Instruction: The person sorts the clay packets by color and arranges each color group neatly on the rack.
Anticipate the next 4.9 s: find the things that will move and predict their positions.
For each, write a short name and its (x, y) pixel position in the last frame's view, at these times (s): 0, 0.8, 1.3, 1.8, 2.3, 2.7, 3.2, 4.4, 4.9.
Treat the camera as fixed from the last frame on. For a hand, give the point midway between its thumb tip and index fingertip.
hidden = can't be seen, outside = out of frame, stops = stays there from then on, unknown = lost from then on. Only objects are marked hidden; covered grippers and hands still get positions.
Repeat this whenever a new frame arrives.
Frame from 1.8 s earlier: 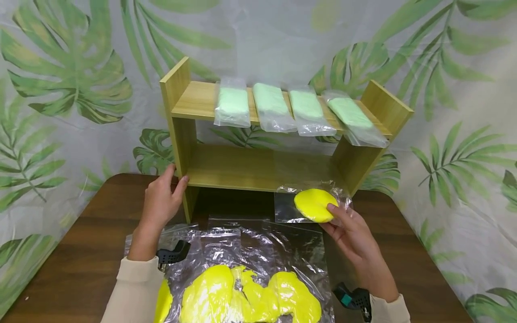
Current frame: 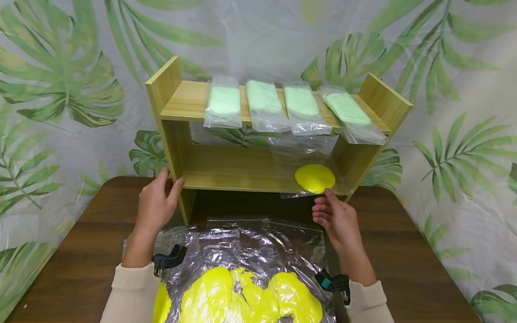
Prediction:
notched yellow clay packet: (296, 297) (296, 297) (296, 297) (296, 297) (296, 297) (296, 297) (296, 297) (309, 295) (314, 293)
right hand: (323, 196) (316, 198) (322, 225) (333, 248) (337, 261) (338, 266) (334, 280) (342, 280) (334, 281)

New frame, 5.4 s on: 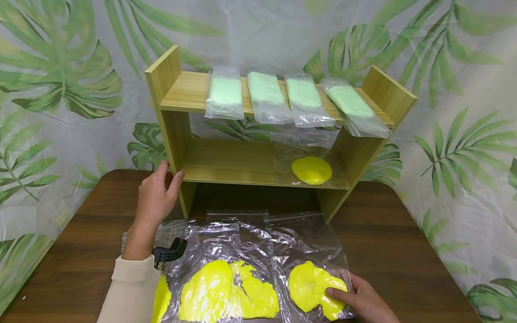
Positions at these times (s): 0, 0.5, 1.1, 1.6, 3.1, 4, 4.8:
notched yellow clay packet: (316, 287) (317, 284) (321, 272) (320, 251) (293, 145) (285, 160) (281, 160)
right hand: (330, 281) (331, 275) (335, 267) (337, 248) (309, 141) (296, 154) (302, 147)

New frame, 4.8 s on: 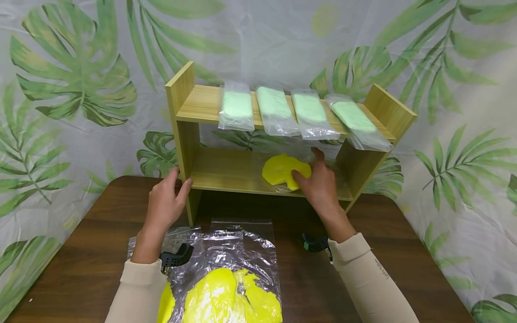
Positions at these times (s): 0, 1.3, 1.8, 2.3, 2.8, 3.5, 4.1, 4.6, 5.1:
ragged yellow clay packet: (258, 300) (258, 300) (258, 300) (258, 300) (258, 300) (258, 300) (258, 303) (273, 290) (267, 288)
large oval yellow clay packet: (212, 297) (212, 297) (212, 297) (212, 297) (212, 297) (212, 297) (212, 297) (231, 292) (227, 292)
right hand: (307, 159) (294, 174) (302, 178) (310, 213) (295, 238) (284, 256) (276, 287) (287, 266) (270, 278)

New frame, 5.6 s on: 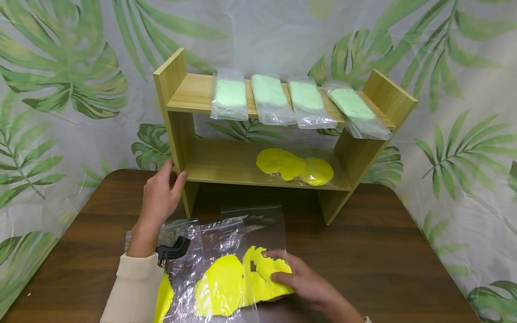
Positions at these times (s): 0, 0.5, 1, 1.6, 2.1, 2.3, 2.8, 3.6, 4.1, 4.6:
ragged yellow clay packet: (264, 277) (282, 255) (281, 251) (273, 235) (269, 197) (268, 191) (265, 184) (258, 193) (255, 187) (255, 182)
right hand: (270, 264) (291, 244) (293, 239) (291, 221) (291, 187) (292, 182) (287, 177) (276, 188) stops

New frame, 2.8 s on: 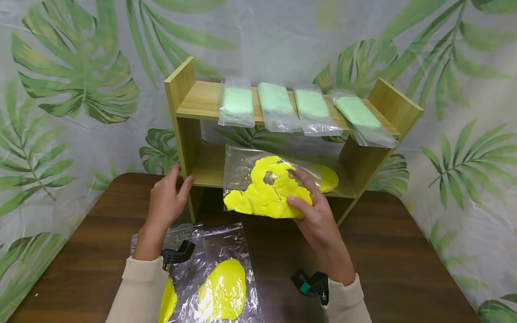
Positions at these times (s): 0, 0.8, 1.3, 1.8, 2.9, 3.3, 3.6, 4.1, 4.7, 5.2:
ragged yellow clay packet: (271, 190) (263, 198) (259, 193) (260, 187) (262, 176) stops
right hand: (292, 183) (281, 194) (280, 195) (281, 193) (277, 190) (275, 189) (272, 190) (271, 198) (261, 229) (256, 244)

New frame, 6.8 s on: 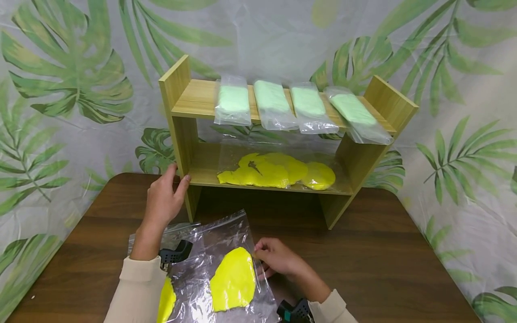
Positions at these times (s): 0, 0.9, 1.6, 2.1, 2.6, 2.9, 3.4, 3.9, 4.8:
large oval yellow clay packet: (233, 280) (245, 262) (246, 256) (250, 255) (254, 245) (270, 210) (259, 201) (255, 203) (250, 180)
right hand: (256, 253) (257, 247) (264, 238) (265, 236) (274, 230) (291, 205) (281, 196) (277, 206) (276, 188)

